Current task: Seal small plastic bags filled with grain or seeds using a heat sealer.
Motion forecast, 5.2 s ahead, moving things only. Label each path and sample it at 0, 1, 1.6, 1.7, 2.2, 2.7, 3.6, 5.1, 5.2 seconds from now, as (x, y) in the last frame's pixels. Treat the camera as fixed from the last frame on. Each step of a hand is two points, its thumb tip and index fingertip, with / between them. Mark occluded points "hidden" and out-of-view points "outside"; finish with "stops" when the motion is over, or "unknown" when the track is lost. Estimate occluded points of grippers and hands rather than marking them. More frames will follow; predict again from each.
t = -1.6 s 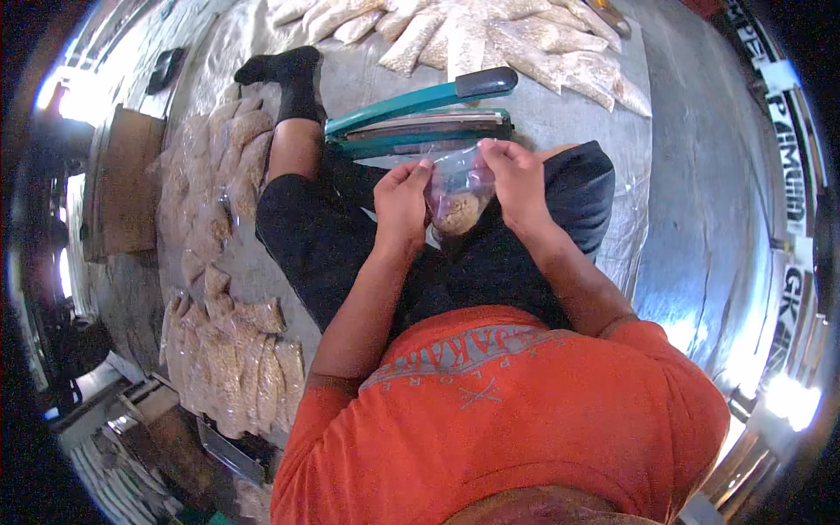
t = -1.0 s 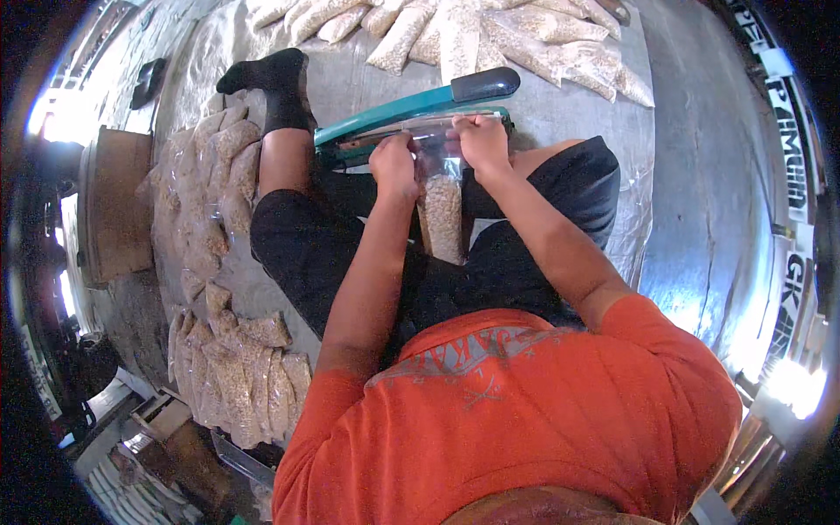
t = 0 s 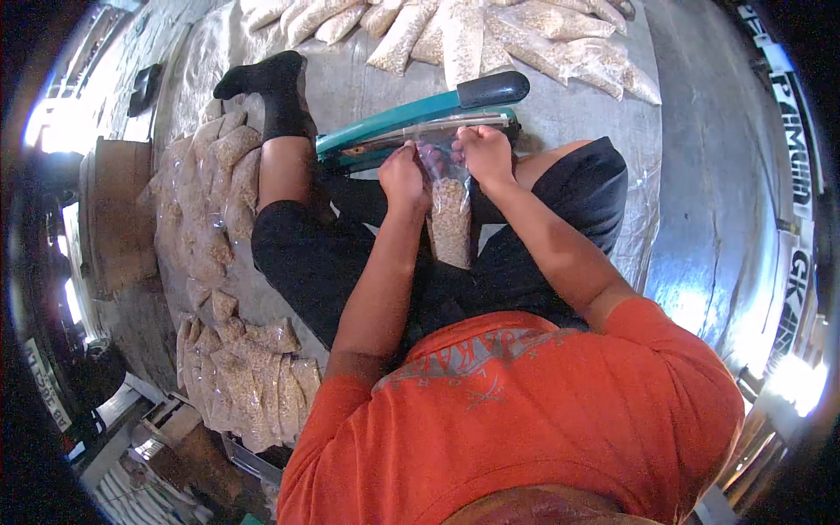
teal heat sealer: (420, 119) (414, 121) (418, 127) (419, 128) (419, 127) (416, 129) (403, 132) (418, 119) (418, 119)
right hand: (460, 126)/(457, 139) (489, 104)/(504, 78) (494, 123)/(502, 108) (495, 123)/(502, 109) (494, 125)/(502, 111) (494, 123)/(502, 111) (498, 120)/(506, 103) (485, 125)/(493, 126) (481, 128)/(488, 136)

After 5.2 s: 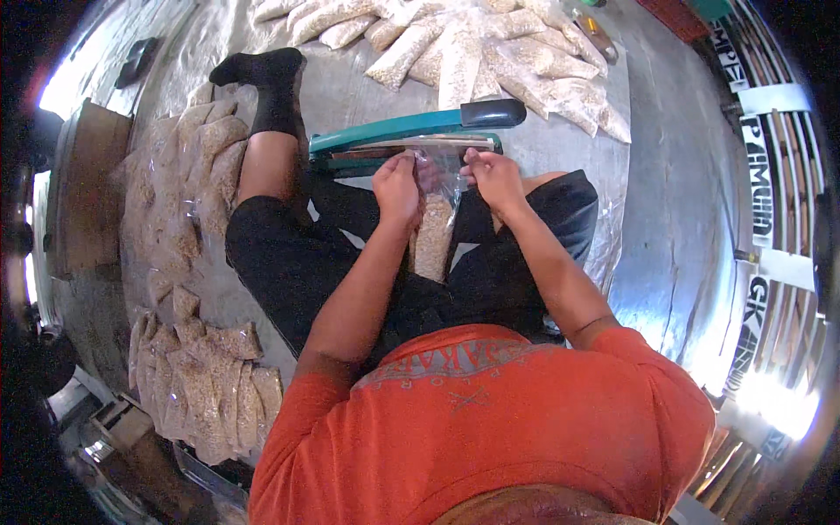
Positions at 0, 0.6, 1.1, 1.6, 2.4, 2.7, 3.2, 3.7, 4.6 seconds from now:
right hand: (467, 150)/(471, 159) (449, 150)/(450, 162) (442, 148)/(446, 159) (454, 139)/(447, 143) (483, 153)/(486, 142) (470, 157)/(468, 150) (477, 150)/(467, 153) (464, 152)/(457, 152) (445, 161)/(444, 166)

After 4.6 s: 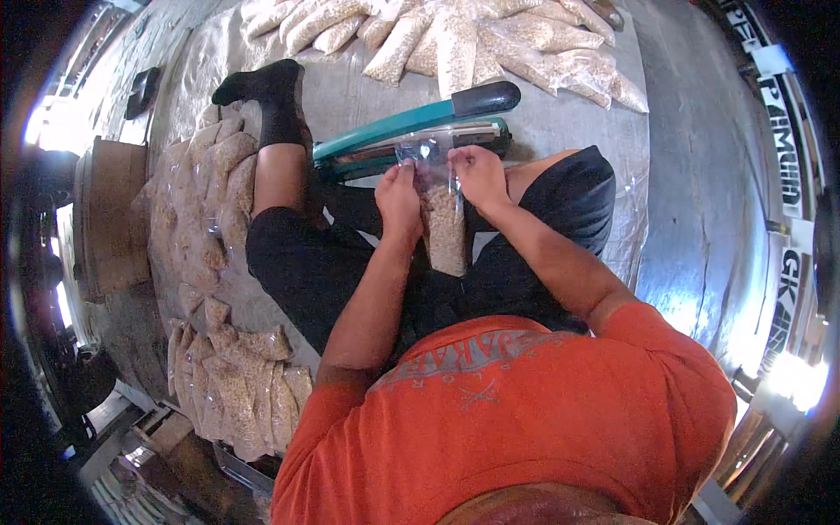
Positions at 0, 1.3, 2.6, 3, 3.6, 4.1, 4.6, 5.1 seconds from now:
right hand: (452, 150)/(453, 155) (452, 144)/(454, 156) (492, 110)/(508, 85) (489, 122)/(497, 102) (489, 131)/(494, 121) stops

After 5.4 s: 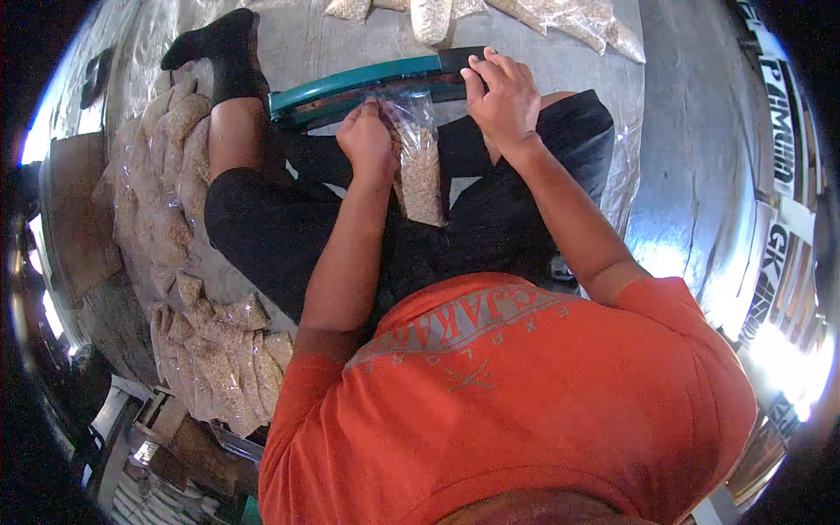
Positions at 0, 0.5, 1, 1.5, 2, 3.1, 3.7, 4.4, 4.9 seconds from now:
clear plastic bag of grain: (419, 164) (422, 165) (422, 164) (424, 164) (456, 191) (442, 202) (264, 268) (310, 252) (253, 340)
left hand: (373, 95)/(381, 96) (372, 94)/(382, 97) (378, 90)/(392, 93) (388, 96)/(403, 99) (431, 141)/(444, 144) (406, 163)/(425, 163) (223, 318)/(236, 250) (245, 262)/(244, 240) (202, 362)/(197, 348)
right hand: (469, 67)/(475, 56) (470, 70)/(475, 53) (466, 76)/(509, 41) (430, 70)/(432, 65) (469, 138)/(464, 136) (702, 110)/(722, 115) (335, 275)/(333, 246) (408, 255)/(413, 229) (389, 275)/(379, 254)

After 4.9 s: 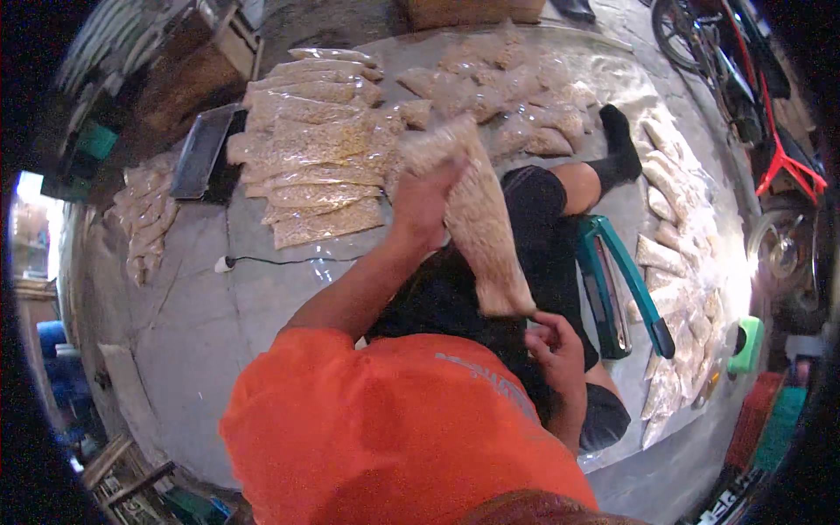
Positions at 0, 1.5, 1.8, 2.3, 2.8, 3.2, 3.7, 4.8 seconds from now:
clear plastic bag of grain: hidden (668, 402) (681, 407) (582, 360) (568, 359) (591, 355) (591, 343) (563, 328)
left hand: (453, 153)/(456, 146) (548, 231)/(546, 187) (568, 283)/(574, 247) (589, 355)/(593, 349) (590, 335)/(590, 334) (614, 332)/(607, 329) (626, 310)/(620, 307) (607, 284)/(602, 289)
right hand: (528, 336)/(535, 324) (685, 370)/(688, 371) (696, 427)/(697, 430) (610, 376)/(613, 373) (597, 371)/(596, 371) (626, 371)/(622, 366) (635, 345)/(631, 338) (620, 320)/(613, 318)

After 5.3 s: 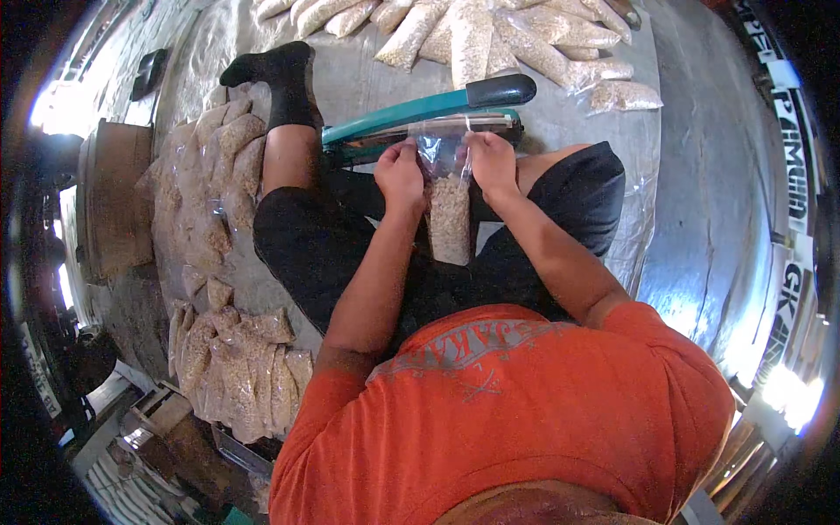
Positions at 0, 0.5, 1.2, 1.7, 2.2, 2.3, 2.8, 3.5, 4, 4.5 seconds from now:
right hand: (467, 130)/(463, 139) (460, 125)/(461, 133) (464, 122)/(461, 134) (466, 125)/(466, 142) (464, 125)/(467, 142) (464, 126)/(467, 142) (467, 127)/(468, 139) (467, 126)/(472, 136) (497, 113)/(520, 88) (508, 126)/(508, 111)

